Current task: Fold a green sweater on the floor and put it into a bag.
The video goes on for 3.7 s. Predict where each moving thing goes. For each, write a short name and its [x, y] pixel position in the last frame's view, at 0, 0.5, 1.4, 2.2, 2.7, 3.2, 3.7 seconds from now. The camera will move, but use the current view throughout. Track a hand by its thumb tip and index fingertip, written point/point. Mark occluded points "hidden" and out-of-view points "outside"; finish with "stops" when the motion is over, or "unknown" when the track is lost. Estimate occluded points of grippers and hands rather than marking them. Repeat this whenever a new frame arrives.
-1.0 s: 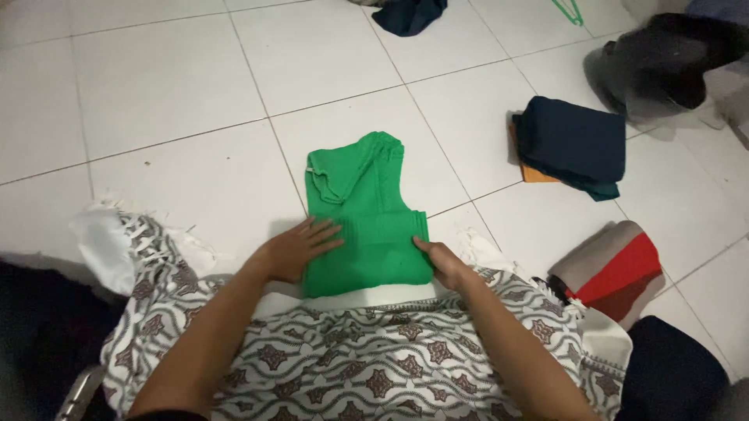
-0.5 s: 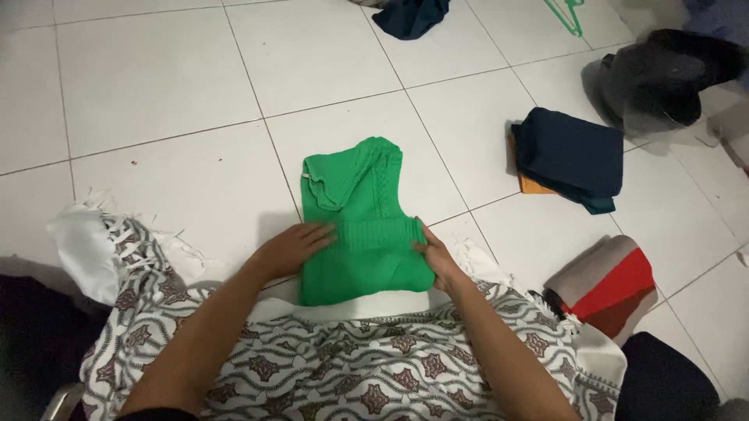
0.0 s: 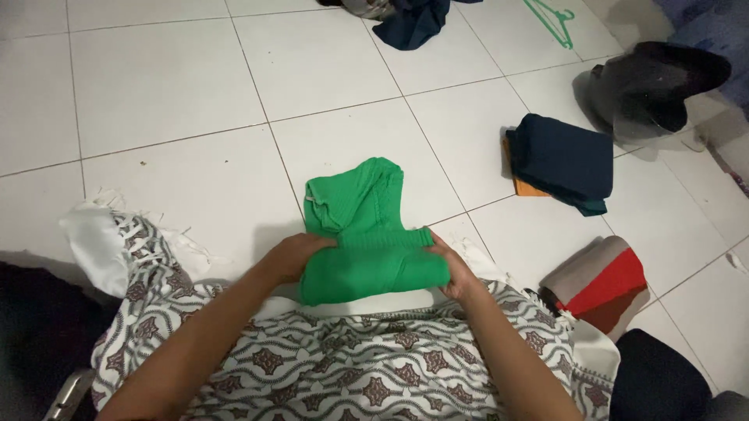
green sweater: [369, 240] [369, 238] [357, 212] [373, 229] [369, 233] [364, 262] [281, 291]
left hand: [319, 267]/[336, 244] [321, 260]/[333, 241] [324, 220]/[307, 213] [330, 194]/[316, 208] [333, 197]/[319, 218] [353, 252]/[328, 242] [219, 291]/[201, 249]
right hand: [426, 250]/[428, 230] [427, 244]/[420, 227] [400, 212]/[405, 214] [424, 222]/[427, 230] [358, 210]/[377, 189] [380, 241]/[380, 249] [315, 265]/[300, 249]

